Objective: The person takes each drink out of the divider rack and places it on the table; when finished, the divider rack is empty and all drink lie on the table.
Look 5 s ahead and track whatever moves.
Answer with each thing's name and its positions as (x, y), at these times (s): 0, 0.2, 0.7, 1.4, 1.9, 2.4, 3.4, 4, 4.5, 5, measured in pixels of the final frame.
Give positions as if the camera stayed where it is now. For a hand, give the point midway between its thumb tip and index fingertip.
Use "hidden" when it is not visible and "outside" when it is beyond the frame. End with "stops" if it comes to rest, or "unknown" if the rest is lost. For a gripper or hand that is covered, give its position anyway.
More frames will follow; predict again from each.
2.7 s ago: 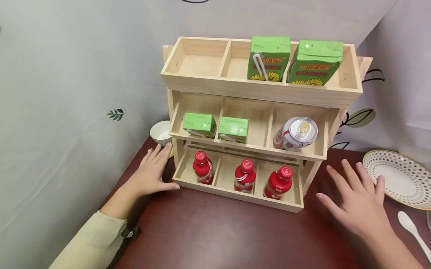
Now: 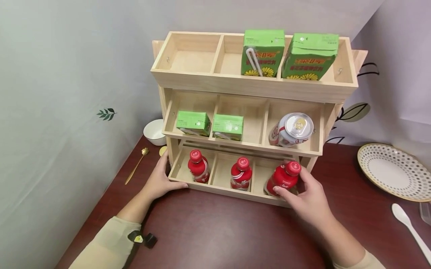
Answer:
red drink bottle: (284, 179) (288, 178) (306, 174) (339, 173) (335, 170) (333, 166) (333, 143) (332, 135) stops
right hand: (279, 178) (284, 177) (304, 173) (338, 173) (335, 167) (332, 165) (328, 140) (326, 132) (336, 135) (339, 146)

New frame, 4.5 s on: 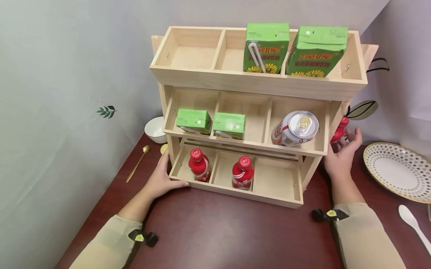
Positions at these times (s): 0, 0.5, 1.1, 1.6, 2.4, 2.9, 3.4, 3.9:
right hand: (342, 134) (345, 146) (337, 169) (302, 189) (261, 182) (241, 173) stops

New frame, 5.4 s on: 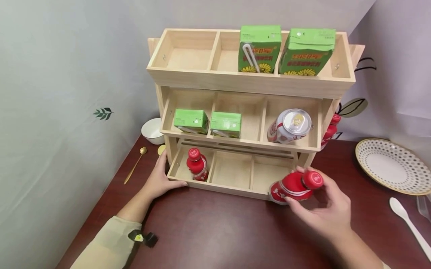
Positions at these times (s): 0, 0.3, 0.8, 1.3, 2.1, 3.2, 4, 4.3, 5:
red drink bottle: (294, 187) (319, 193) (344, 189) (351, 182) (355, 173) (352, 150) (349, 139) stops
right hand: (295, 187) (321, 194) (350, 187) (355, 181) (357, 173) (354, 145) (350, 134) stops

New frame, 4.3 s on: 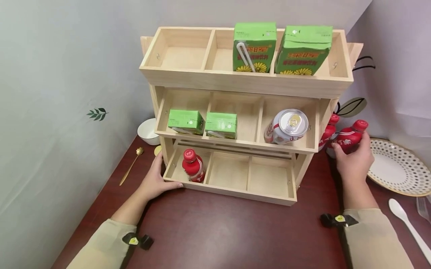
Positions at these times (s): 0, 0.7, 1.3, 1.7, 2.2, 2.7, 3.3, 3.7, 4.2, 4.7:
right hand: (350, 134) (349, 134) (359, 145) (344, 163) (315, 184) (282, 193) (258, 197) (247, 193) (231, 190) (216, 185)

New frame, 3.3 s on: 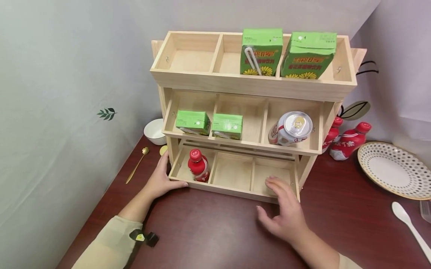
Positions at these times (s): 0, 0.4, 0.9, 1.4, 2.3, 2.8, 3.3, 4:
right hand: (262, 197) (251, 192) (236, 189) (221, 184) (194, 171) (192, 164) stops

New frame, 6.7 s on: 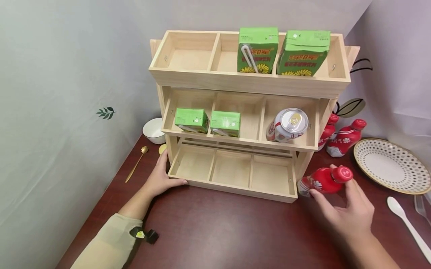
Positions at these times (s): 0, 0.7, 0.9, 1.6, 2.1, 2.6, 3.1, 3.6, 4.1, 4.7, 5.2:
red drink bottle: (325, 181) (330, 175) (329, 171) (326, 156) (326, 147) (325, 146) (326, 143) stops
right hand: (324, 183) (330, 174) (329, 170) (326, 156) (324, 146) (323, 145) (348, 139) (325, 136) (294, 125) stops

